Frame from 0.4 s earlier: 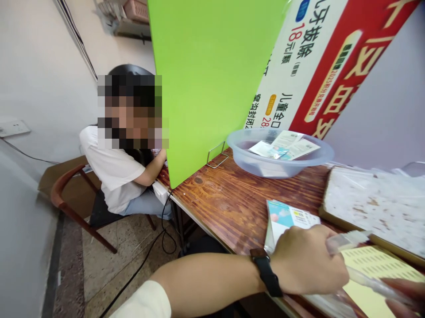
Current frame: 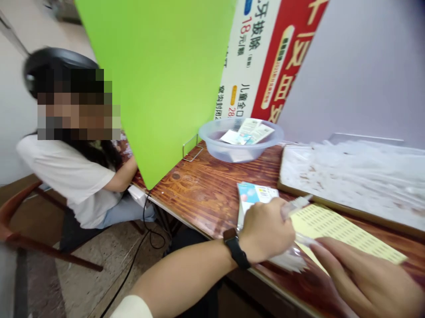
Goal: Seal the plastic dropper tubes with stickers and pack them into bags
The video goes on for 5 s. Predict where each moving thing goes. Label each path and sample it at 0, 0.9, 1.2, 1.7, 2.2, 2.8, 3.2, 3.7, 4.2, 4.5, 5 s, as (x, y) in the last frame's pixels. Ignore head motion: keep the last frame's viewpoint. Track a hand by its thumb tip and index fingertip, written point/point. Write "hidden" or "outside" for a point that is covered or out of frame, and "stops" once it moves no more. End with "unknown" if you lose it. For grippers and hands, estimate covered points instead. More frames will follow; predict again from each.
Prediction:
pair of clear plastic dropper tubes: (292, 208) (289, 202) (306, 220) (333, 244) (325, 243) (321, 252) (317, 231) (288, 210) (279, 205) (276, 204) (282, 206)
left hand: (286, 218)/(292, 217) (284, 204)/(287, 199) (281, 217)/(285, 216) (292, 228)/(296, 226) (286, 225)/(289, 225) (283, 226)/(285, 224) (280, 218)/(285, 217) (312, 214)/(313, 223) (299, 215)/(293, 202) (299, 213)/(295, 195) (309, 217)/(311, 211)
right hand: (308, 250)/(319, 273) (342, 237)/(339, 243) (410, 238)/(399, 247) (365, 253)/(363, 264) (352, 258)/(350, 259) (347, 263)/(372, 295) (374, 238)/(357, 250) (347, 251)/(334, 247) (347, 252)/(333, 248) (344, 252)/(338, 251) (340, 249)/(339, 251)

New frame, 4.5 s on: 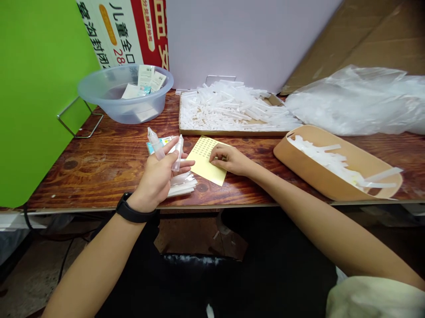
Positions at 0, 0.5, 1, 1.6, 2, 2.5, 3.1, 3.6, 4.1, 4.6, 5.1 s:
pair of clear plastic dropper tubes: (166, 152) (168, 152) (164, 150) (175, 156) (173, 155) (183, 155) (173, 150) (202, 160) (193, 196) (187, 171) (212, 138)
left hand: (179, 152)/(178, 138) (184, 152)/(186, 146) (182, 145)/(186, 148) (191, 149)/(190, 154) (187, 151)/(187, 154) (192, 155)/(181, 139) (193, 149)/(191, 158) (209, 178)/(206, 147) (210, 169)/(203, 178) (187, 142)/(184, 160) (187, 182)/(183, 168)
right hand: (212, 162)/(210, 163) (210, 162)/(210, 163) (213, 156)/(216, 158) (198, 161)/(201, 167) (193, 162)/(198, 157) (198, 155)/(199, 151) (198, 158)/(198, 156) (197, 155)/(203, 168) (188, 191)/(195, 198) (183, 176)/(187, 183) (218, 138)/(218, 135)

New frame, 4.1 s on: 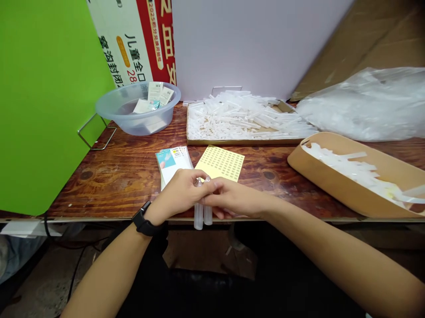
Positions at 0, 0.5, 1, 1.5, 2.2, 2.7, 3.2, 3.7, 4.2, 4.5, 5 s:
pair of clear plastic dropper tubes: (203, 208) (196, 183) (220, 149) (220, 157) (214, 156) (214, 142) (185, 168) (191, 157) (166, 153) (169, 151) (201, 236)
clear packaging bag with blue and white card: (175, 165) (175, 165) (175, 165) (181, 171) (174, 139) (205, 124) (163, 156) (183, 158) (166, 157) (170, 154) (212, 231)
white adhesive backing strip: hidden hidden hidden hidden hidden (258, 166) (223, 179) (249, 203) (229, 192) (234, 193) (252, 175)
left hand: (219, 180)/(212, 189) (194, 153)/(192, 171) (195, 193)/(191, 178) (185, 181)/(187, 191) (205, 173)/(206, 154) (214, 177)/(214, 170) (171, 143)/(167, 139) (199, 154)/(205, 147) (171, 145)/(168, 137) (182, 147)/(181, 141) (213, 178)/(214, 179)
right hand: (197, 203)/(205, 210) (192, 188)/(196, 194) (226, 149)/(226, 146) (232, 157)/(226, 152) (216, 159)/(215, 152) (231, 147)/(228, 137) (201, 183)/(201, 164) (205, 170)/(210, 156) (197, 178)/(197, 181) (199, 176)/(200, 186) (218, 196)/(231, 206)

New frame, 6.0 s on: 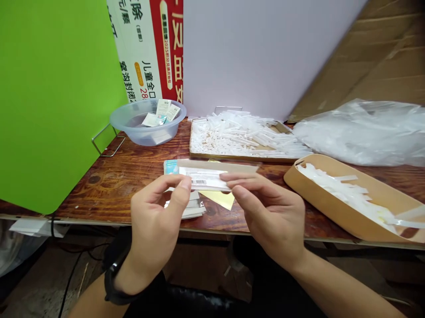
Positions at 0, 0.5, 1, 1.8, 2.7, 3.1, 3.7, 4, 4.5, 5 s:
clear packaging bag with blue and white card: (207, 177) (215, 148) (215, 158) (228, 161) (218, 214) (221, 205) (215, 198) (198, 178) (207, 171) (209, 171)
white adhesive backing strip: (222, 167) hidden hidden hidden (208, 225) (207, 226) (214, 241) (219, 249) hidden hidden
left hand: (188, 178)/(192, 181) (191, 172)/(187, 170) (184, 173)/(189, 176) (207, 192)/(217, 194) (205, 190)/(208, 195) (217, 204)/(219, 177) (209, 191)/(207, 162) (192, 174)/(187, 157) (202, 183)/(190, 159) (201, 182)/(190, 160)
right hand: (232, 187)/(228, 189) (226, 178)/(230, 176) (226, 188)/(232, 168) (211, 195)/(215, 196) (213, 192)/(214, 190) (221, 187)/(227, 191) (222, 207)/(215, 209) (233, 236)/(229, 251) (325, 172)/(324, 176) (350, 168)/(352, 169)

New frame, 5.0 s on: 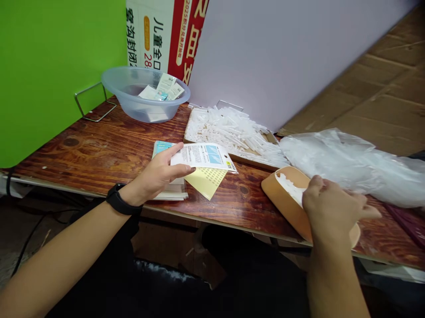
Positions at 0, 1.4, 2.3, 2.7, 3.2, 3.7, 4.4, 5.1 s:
clear packaging bag with blue and white card: (203, 157) (217, 158) outside hidden hidden hidden hidden hidden
left hand: (193, 165)/(185, 143) (205, 175)/(195, 147) (189, 180)/(188, 177) (183, 186)/(186, 184) (188, 192)/(194, 183) (184, 182)/(190, 168) (182, 167)/(188, 156) (175, 174)/(179, 176)
right hand: (319, 181)/(318, 182) (210, 173)/(205, 182) outside/(251, 3) (204, 108)/(205, 113) (216, 117)/(220, 116) (196, 112)/(197, 113) (183, 172)/(183, 170) (197, 140)/(197, 139)

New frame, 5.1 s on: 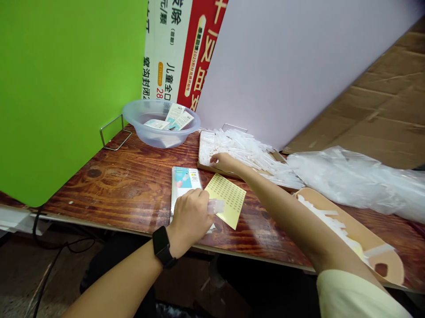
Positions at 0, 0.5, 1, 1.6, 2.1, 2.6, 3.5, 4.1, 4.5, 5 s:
pair of clear plastic dropper tubes: (214, 207) (215, 207) (204, 186) (216, 190) (213, 195) (213, 194) (210, 197) (216, 200) stops
left hand: (201, 205)/(205, 207) (204, 205)/(205, 206) (218, 185)/(211, 195) (233, 191)/(222, 200) (232, 198)/(213, 209) (228, 193)/(210, 211) (223, 195)/(209, 211) (233, 198)/(217, 213) (234, 198)/(221, 213) (232, 195)/(216, 214)
right hand: (212, 165)/(210, 163) (216, 166)/(214, 165) (222, 162)/(223, 162) (234, 180)/(230, 180) (224, 188)/(220, 188) (242, 182)/(235, 182) (225, 187)/(214, 191) (253, 155)/(256, 155) (244, 155)/(248, 154) unknown

